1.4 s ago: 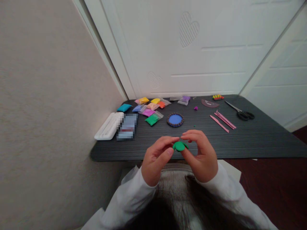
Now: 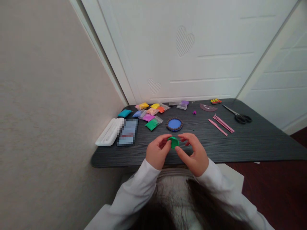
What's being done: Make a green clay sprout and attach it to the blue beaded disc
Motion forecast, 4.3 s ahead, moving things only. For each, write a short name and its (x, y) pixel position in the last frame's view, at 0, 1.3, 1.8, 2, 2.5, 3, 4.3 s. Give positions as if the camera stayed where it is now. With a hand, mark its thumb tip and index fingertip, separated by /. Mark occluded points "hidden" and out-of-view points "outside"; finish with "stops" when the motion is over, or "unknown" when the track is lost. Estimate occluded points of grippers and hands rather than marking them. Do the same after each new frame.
green clay leaves: (174, 142) hidden (172, 135) stops
bag of green clay: (153, 124) (172, 138) (173, 149) (173, 153) (172, 156) (170, 157) (167, 156)
left hand: (171, 141)/(172, 136) (167, 145)/(171, 130) (169, 157)/(175, 143) (171, 162)/(174, 146) (172, 164)/(175, 152) (169, 160)/(173, 155) (169, 161)/(169, 154)
right hand: (179, 148)/(179, 137) (188, 141)/(183, 139) (185, 150)/(182, 146) (184, 153)/(179, 145) (182, 159)/(175, 148) (177, 166)/(172, 156) (179, 156)/(174, 151)

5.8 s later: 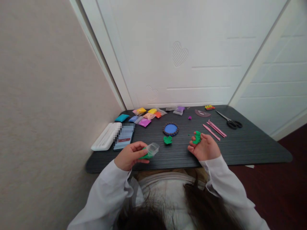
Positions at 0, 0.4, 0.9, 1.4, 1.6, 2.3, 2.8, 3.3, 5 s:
bag of green clay: (150, 151) (146, 142) (164, 153) (170, 154) (170, 157) (170, 160) (168, 157) (166, 162) (147, 128)
green clay stem piece: (197, 137) (202, 139) (186, 153) (190, 152) (192, 152) (192, 154) (189, 156) hidden hidden
left hand: (148, 151)/(147, 150) (144, 145)/(144, 139) (165, 159)/(167, 155) (169, 161)/(172, 158) (168, 163)/(168, 150) (169, 164)/(169, 155) (164, 161)/(165, 152) (165, 157)/(167, 157) (152, 133)/(153, 132)
right hand: (202, 133)/(197, 134) (203, 133)/(203, 137) (177, 152)/(173, 148) (181, 149)/(179, 152) (180, 152)/(180, 152) (180, 154)/(180, 156) (178, 156)/(176, 159) (174, 162)/(173, 163) (204, 133)/(199, 141)

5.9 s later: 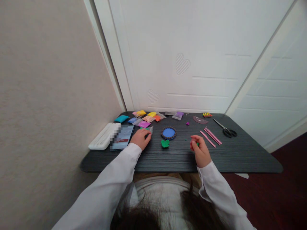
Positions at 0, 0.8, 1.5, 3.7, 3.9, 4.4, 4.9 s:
green clay stem piece: (198, 145) (189, 147) (189, 139) (169, 152) (163, 149) (163, 143) (175, 152)
left hand: (151, 135)/(152, 134) (151, 135)/(152, 134) (153, 131)/(153, 127) unknown
right hand: (193, 141)/(192, 138) (190, 142)/(189, 140) (188, 143)/(189, 135) (174, 130)/(187, 113) (187, 128)/(186, 114) (165, 150)/(165, 144) (187, 153)/(186, 147)

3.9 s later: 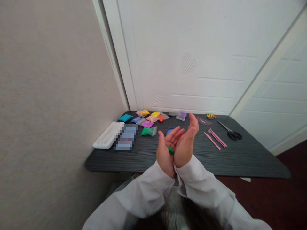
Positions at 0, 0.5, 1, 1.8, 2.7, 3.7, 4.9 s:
green clay stem piece: (171, 150) (170, 145) (181, 153) (160, 146) (167, 147) (166, 148) (161, 145)
left hand: (161, 133)/(179, 127) (159, 130)/(173, 123) (185, 157)/(184, 153) (163, 149)/(163, 143) (168, 150)/(167, 146) (169, 151)/(167, 145) (162, 146)/(161, 141)
right hand: (196, 130)/(195, 115) (173, 152)/(172, 146) (193, 155)/(192, 148) (171, 144)/(173, 143) (171, 143)/(172, 141) (169, 145)/(171, 143) (171, 144)/(173, 144)

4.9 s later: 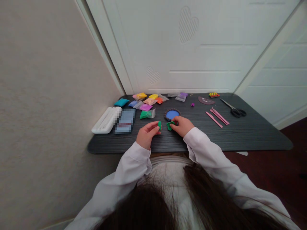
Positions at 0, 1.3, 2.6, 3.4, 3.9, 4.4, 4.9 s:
green clay stem piece: (159, 126) hidden (183, 133) (193, 130) (194, 130) (190, 134) (191, 133)
left hand: (160, 127)/(159, 123) (161, 128)/(162, 125) (162, 128)/(163, 127) stops
right hand: (170, 125)/(171, 125) (185, 149)/(181, 134) (186, 138)/(186, 128) (193, 138)/(192, 125) (192, 139)/(191, 126) (191, 147)/(186, 132) (199, 115)/(197, 107)

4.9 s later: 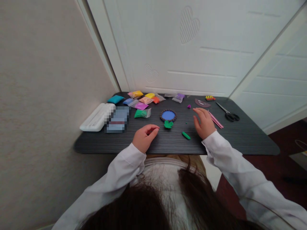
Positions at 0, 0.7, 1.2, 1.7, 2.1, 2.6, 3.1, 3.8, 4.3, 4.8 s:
green clay stem piece: (186, 135) (186, 135) (186, 135) (186, 135) (186, 135) (186, 134) (178, 138) (177, 138) (175, 138) (171, 136)
left hand: (158, 130)/(159, 129) (158, 130)/(160, 129) (158, 130)/(160, 130) (158, 131)/(160, 130) (158, 130)/(159, 129) (158, 131)/(160, 130) (168, 136)/(170, 133) (170, 137)/(172, 134) (172, 138)/(173, 134) (169, 136)/(169, 132)
right hand: (195, 118)/(193, 109) (179, 120)/(178, 112) (177, 121)/(177, 114) (175, 125)/(175, 116) (183, 118)/(184, 112) (186, 137)/(186, 134) (180, 141)/(178, 136) (177, 142)/(175, 137) (174, 143)/(174, 139) (170, 141)/(171, 136)

